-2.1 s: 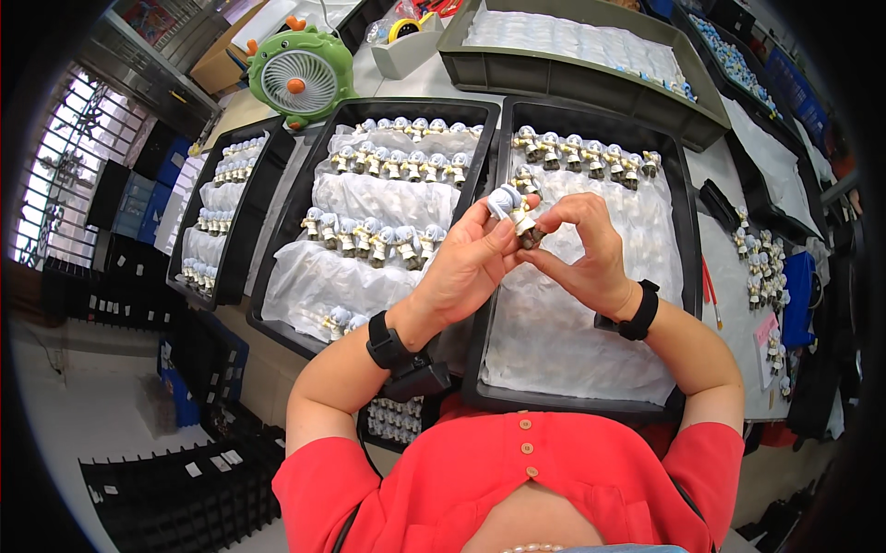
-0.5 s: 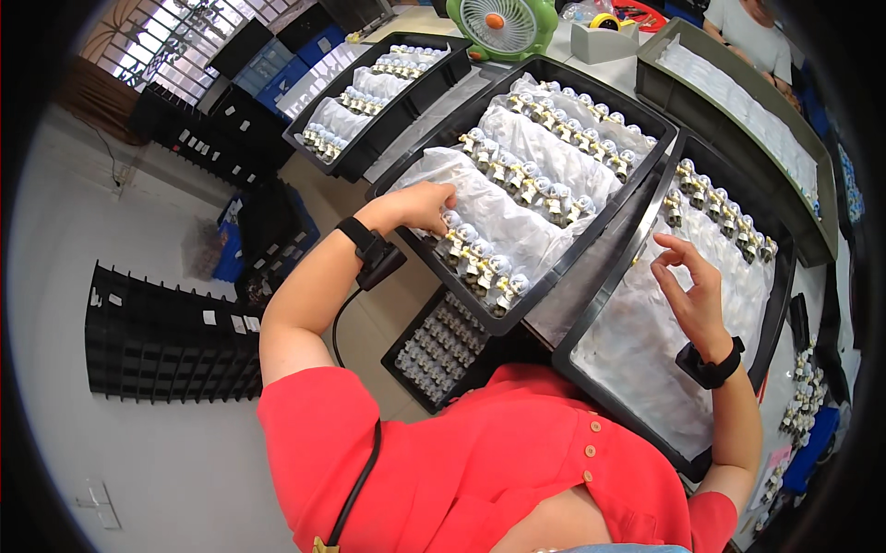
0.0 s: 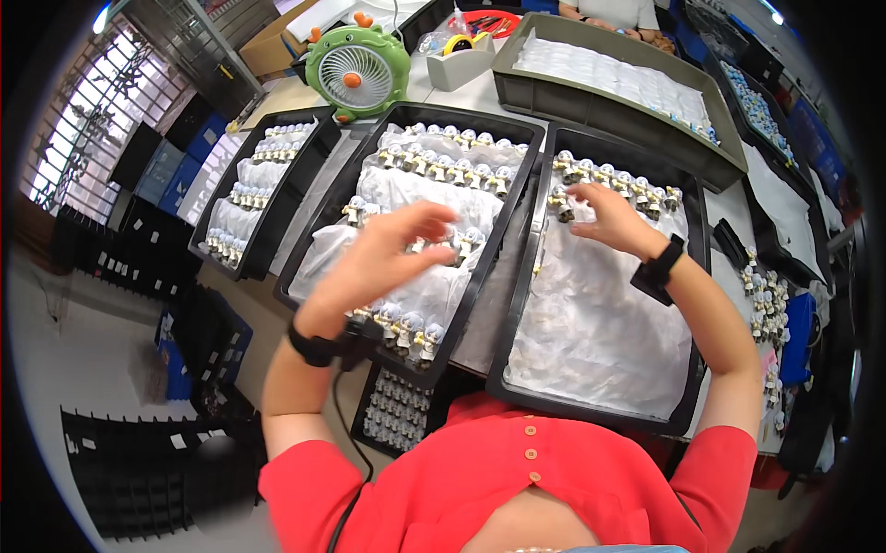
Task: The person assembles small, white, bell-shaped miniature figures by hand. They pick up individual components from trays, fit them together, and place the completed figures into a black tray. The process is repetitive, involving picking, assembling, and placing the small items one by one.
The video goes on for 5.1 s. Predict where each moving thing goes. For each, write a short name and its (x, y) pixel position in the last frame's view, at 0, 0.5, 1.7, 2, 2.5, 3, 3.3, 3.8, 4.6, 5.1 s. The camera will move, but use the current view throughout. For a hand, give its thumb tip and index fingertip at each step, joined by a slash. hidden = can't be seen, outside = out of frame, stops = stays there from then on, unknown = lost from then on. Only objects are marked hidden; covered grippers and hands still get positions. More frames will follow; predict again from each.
white figurine with pale blue hair: (559, 205) (560, 189) (579, 226) (578, 224) (574, 227) (575, 225) (574, 226) (573, 225) (569, 207) (553, 214)
left hand: (444, 258)/(451, 223) (594, 247)/(598, 220) (563, 228)/(556, 213) (558, 223)/(554, 212) (558, 218)/(574, 218) (559, 212)/(583, 211) (561, 216)/(585, 210) (555, 208)/(582, 202) (554, 217)/(549, 187) (561, 220)/(537, 192)
right hand: (573, 228)/(569, 196) (567, 225)/(560, 184) (562, 268)/(585, 194) (562, 270)/(588, 193) (567, 263)/(595, 191) (564, 268)/(595, 187) (564, 267)/(591, 190) (569, 264)/(583, 200) (582, 233)/(579, 197) (567, 260)/(575, 204)

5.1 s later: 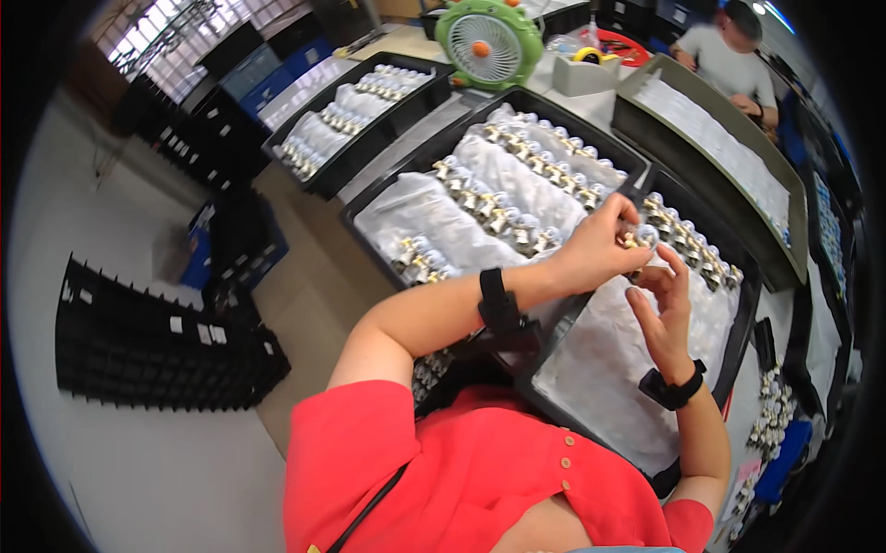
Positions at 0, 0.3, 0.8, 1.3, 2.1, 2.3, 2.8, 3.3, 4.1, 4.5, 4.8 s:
white figurine with pale blue hair: (638, 245) (449, 191) (391, 237) stops
white figurine with pale blue hair: (666, 223) (666, 223) (666, 223) (668, 224) (665, 251) (659, 259) (654, 272) stops
left hand: (641, 254)/(629, 220) (455, 202)/(453, 174) (397, 241)/(403, 221) (533, 306)/(567, 273) (644, 280)/(646, 230) (642, 285)/(645, 250) (636, 280)/(635, 254) (637, 271)/(636, 250) (642, 268)/(647, 249) stops
right hand: (630, 292)/(656, 245) (633, 291)/(654, 244) (635, 285)/(642, 256) (667, 252)/(676, 215) (645, 286)/(703, 219) (637, 292)/(695, 235) (630, 307)/(694, 239) (625, 309)/(661, 248) (627, 309)/(685, 246) stops

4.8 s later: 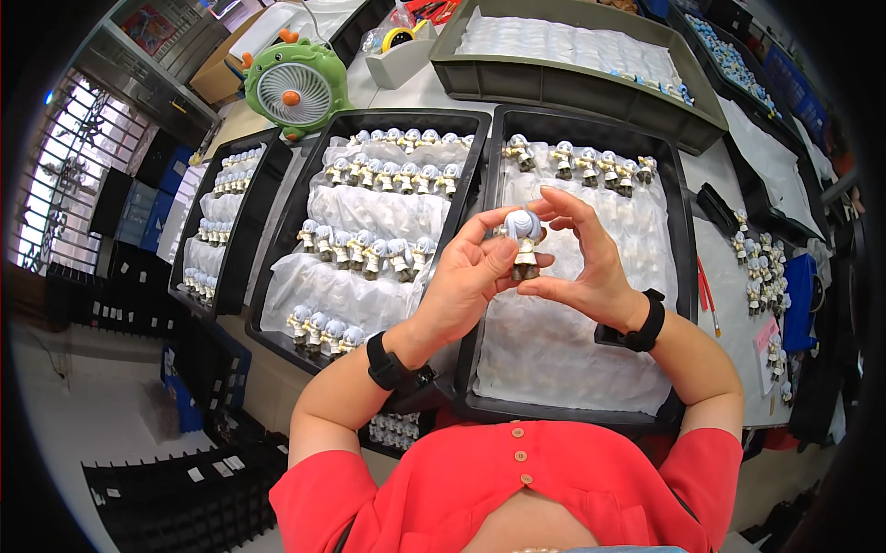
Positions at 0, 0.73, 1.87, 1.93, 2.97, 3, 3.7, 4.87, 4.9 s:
white figurine with pale blue hair: (523, 245) (522, 240) (275, 291) (278, 297) (272, 316) stops
left hand: (509, 236)/(521, 210) (509, 235)/(516, 202) (290, 280)/(281, 260) (291, 290)/(284, 272) outside outside (276, 351)/(265, 346) (336, 343)/(340, 338) (336, 345)/(341, 336)
right hand: (524, 293)/(548, 185) (527, 283)/(543, 197) (537, 266)/(523, 222) (536, 268)/(521, 227) (527, 280)/(515, 259) (527, 280)/(515, 260) (521, 288)/(509, 270) (407, 155)/(403, 149) (426, 157)/(429, 147)

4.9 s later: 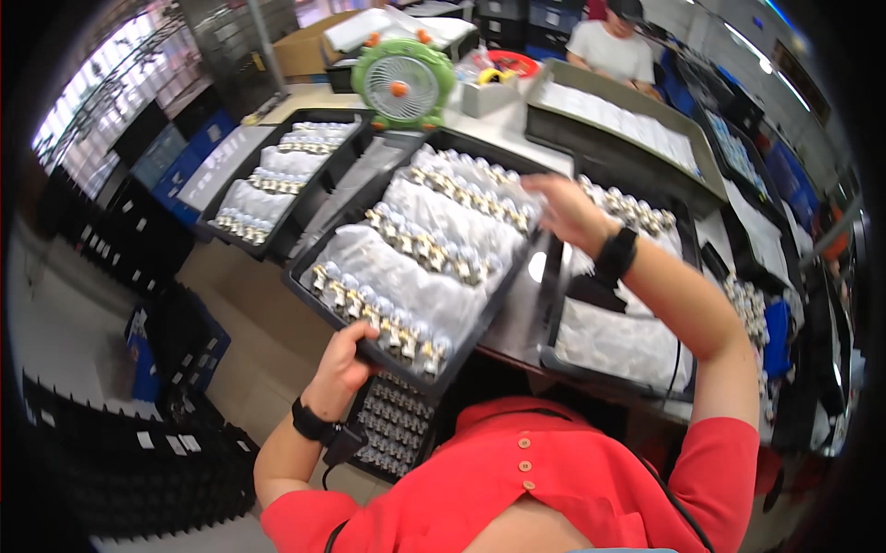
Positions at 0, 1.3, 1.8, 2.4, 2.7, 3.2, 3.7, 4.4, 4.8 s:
black tray of figurines: (429, 246) (336, 207) (301, 170) (305, 134) (300, 141) (305, 142) (311, 131) stops
left hand: (374, 329)/(379, 322) (241, 289)/(241, 268) (225, 233)/(222, 233) (231, 170)/(229, 171) (230, 188)/(227, 187) (229, 184)/(228, 186) (217, 178)/(220, 186) (252, 272)/(253, 277) (326, 269)/(330, 270)
right hand: (521, 179)/(517, 175) (463, 123)/(461, 122) (378, 124)/(381, 123) (354, 110)/(365, 109) (346, 112)/(352, 115) (377, 150)/(385, 153) (670, 73)/(650, 68) (720, 250)/(715, 245) (687, 249)/(681, 244)

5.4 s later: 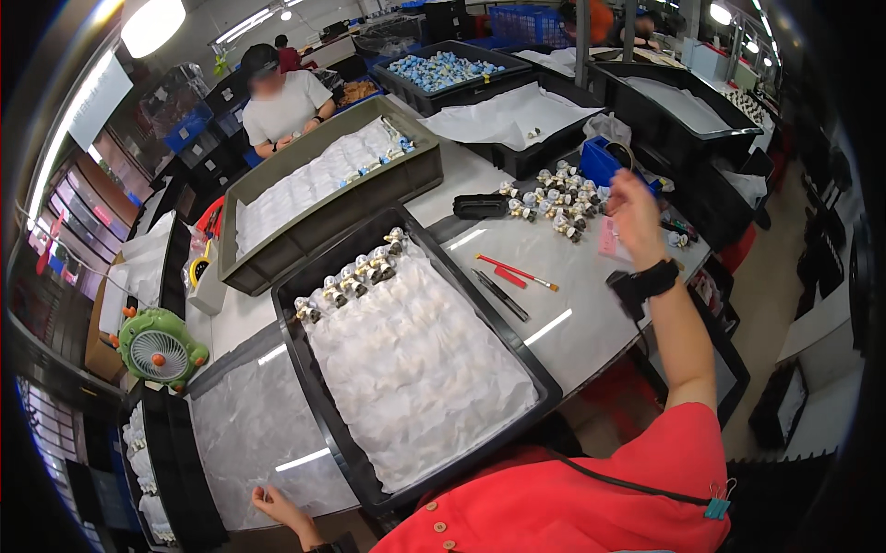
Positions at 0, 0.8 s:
left hand: (267, 487)/(257, 486) (289, 471)/(281, 470)
right hand: (619, 179)/(621, 174) (716, 131)/(711, 100)

